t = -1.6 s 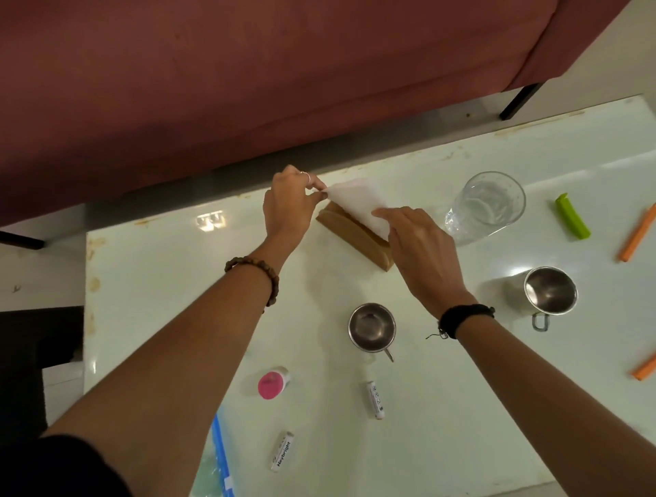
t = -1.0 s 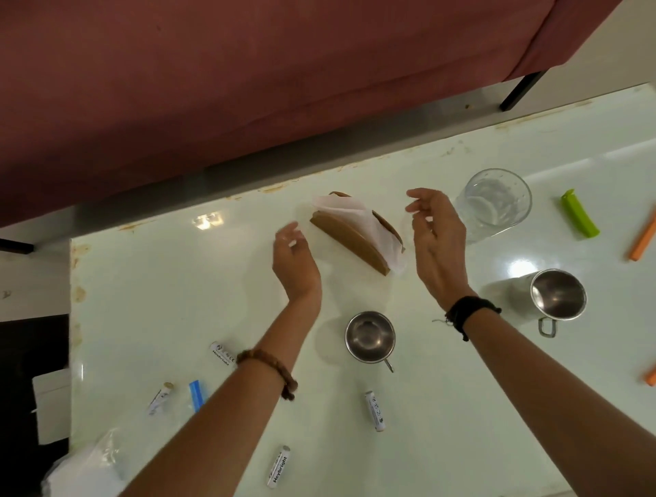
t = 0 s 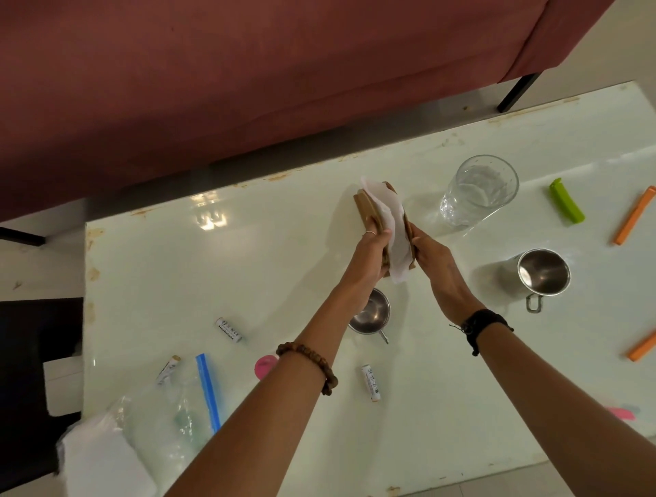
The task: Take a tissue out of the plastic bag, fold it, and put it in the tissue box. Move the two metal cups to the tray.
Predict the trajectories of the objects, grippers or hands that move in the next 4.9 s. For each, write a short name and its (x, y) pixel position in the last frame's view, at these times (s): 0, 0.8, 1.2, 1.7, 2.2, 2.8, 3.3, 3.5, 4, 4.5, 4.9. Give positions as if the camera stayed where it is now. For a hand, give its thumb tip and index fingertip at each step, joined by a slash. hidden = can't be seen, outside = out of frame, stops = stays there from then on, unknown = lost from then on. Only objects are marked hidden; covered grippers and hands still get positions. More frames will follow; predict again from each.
metal cup: (371, 312) (363, 312) (367, 315) (463, 313) (426, 313) outside outside outside outside outside outside
metal cup: (542, 273) (542, 273) (542, 273) (547, 274) (518, 302) (24, 360) outside outside outside outside outside
left hand: (389, 230)/(384, 210) (375, 328)/(377, 342) (386, 331)/(398, 344) (476, 334)/(495, 347) (431, 336)/(449, 349) outside outside outside outside outside (66, 471)/(56, 423)
right hand: (416, 235)/(392, 217) (436, 309)/(429, 301) (486, 326)/(478, 322) (553, 287)/(530, 305) (518, 323)/(504, 339) (43, 364)/(55, 392) outside outside outside outside (81, 412)/(60, 419)

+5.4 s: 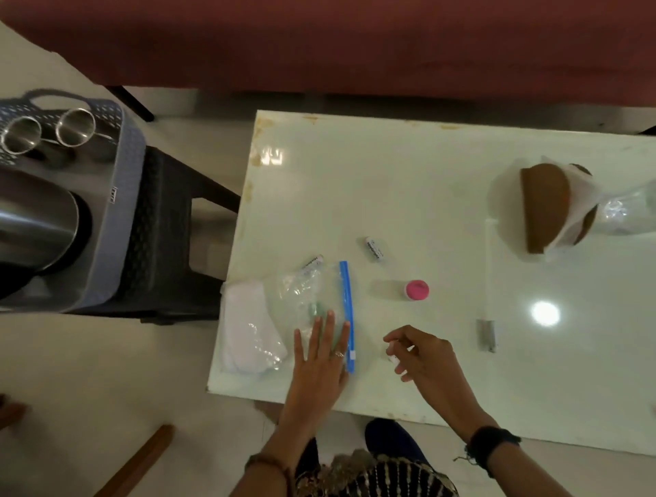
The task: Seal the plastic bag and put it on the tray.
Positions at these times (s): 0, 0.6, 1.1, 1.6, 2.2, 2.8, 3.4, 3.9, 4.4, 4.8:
clear plastic bag with blue zipper: (287, 320) (254, 273) hidden hidden hidden hidden outside outside (27, 132) (57, 138)
left hand: (344, 378)/(342, 327) (248, 345)/(254, 310) unknown
right hand: (396, 345)/(384, 345) (383, 360)/(367, 364) unknown

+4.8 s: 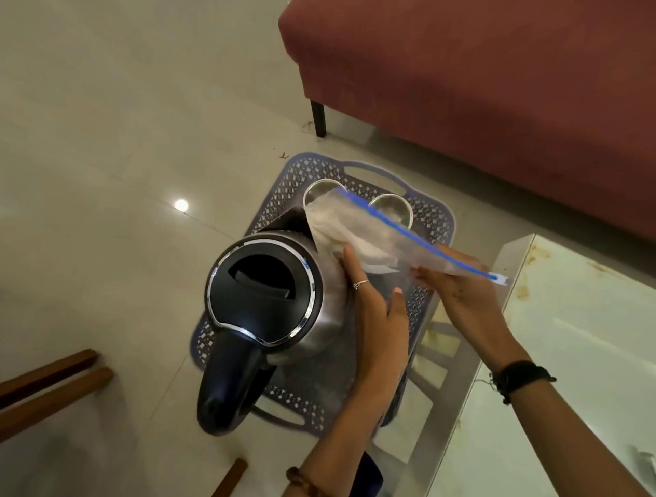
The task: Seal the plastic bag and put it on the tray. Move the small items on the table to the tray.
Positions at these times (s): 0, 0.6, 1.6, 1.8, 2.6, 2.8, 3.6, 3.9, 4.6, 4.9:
clear plastic bag with blue zipper: (384, 238) (322, 211) (323, 197) stops
small bottle with pink cap: outside outside outside outside outside outside (424, 291) (405, 271) (411, 274) (411, 274)
mint green scoop: outside outside outside outside outside outside (394, 312) (383, 294) (389, 330) (389, 330)
white battery: hidden hidden (560, 449) (560, 449) (560, 449) (560, 449) (560, 449) (560, 449) (560, 449) (577, 449)
left hand: (396, 285)/(344, 238) (375, 259)/(350, 247) outside outside outside outside (412, 329)/(392, 306) (384, 305)/(373, 286) (592, 487)/(587, 457) (580, 460)/(591, 435)
right hand: (411, 261)/(407, 262) (374, 233)/(368, 245) outside outside outside outside (416, 302)/(424, 278) (405, 277)/(410, 261) (634, 488)/(632, 470) outside

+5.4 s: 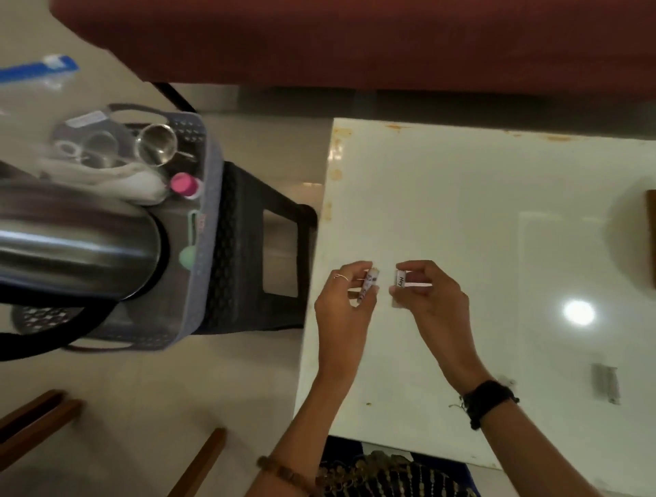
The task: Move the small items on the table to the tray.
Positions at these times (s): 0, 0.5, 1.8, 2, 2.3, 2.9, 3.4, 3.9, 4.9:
white battery: (368, 283) (128, 289) hidden hidden hidden (148, 312) stops
white battery: (399, 286) (147, 281) (170, 312) stops
white battery: (499, 391) (499, 391) (499, 391) (499, 391) (505, 382) (306, 351) (143, 307) (159, 303) hidden
white battery: (610, 383) (610, 383) (610, 383) (610, 383) (603, 381) (377, 357) (155, 311) (168, 307) hidden
left hand: (375, 283)/(374, 261) (121, 287)/(114, 271) (523, 386)/(505, 360) (526, 410)/(506, 371) (516, 389)/(521, 377) (307, 346)/(305, 332) (134, 305)/(135, 293) (148, 301)/(153, 303) outside
right hand: (394, 287)/(396, 269) (134, 269)/(130, 260) (564, 378)/(558, 371) (628, 399)/(631, 377) (620, 399)/(606, 366) (373, 363)/(382, 339) (156, 288)/(152, 262) (173, 286)/(169, 268) outside

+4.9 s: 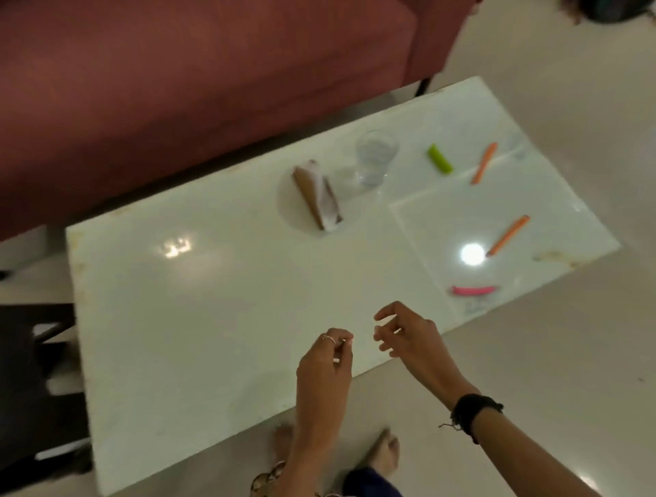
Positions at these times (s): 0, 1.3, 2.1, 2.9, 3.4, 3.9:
pink bag clip: (474, 290) (474, 290) (457, 232) (192, 399) outside outside
lime green bag clip: (440, 160) (440, 160) (445, 167) (213, 363) outside outside
left hand: (349, 340)/(357, 338) (494, 271)/(484, 272) (469, 223)/(462, 229) (190, 420)/(178, 409) outside outside
right hand: (377, 327)/(374, 324) (475, 175)/(473, 171) (450, 180)/(454, 184) (221, 391)/(228, 386) outside outside

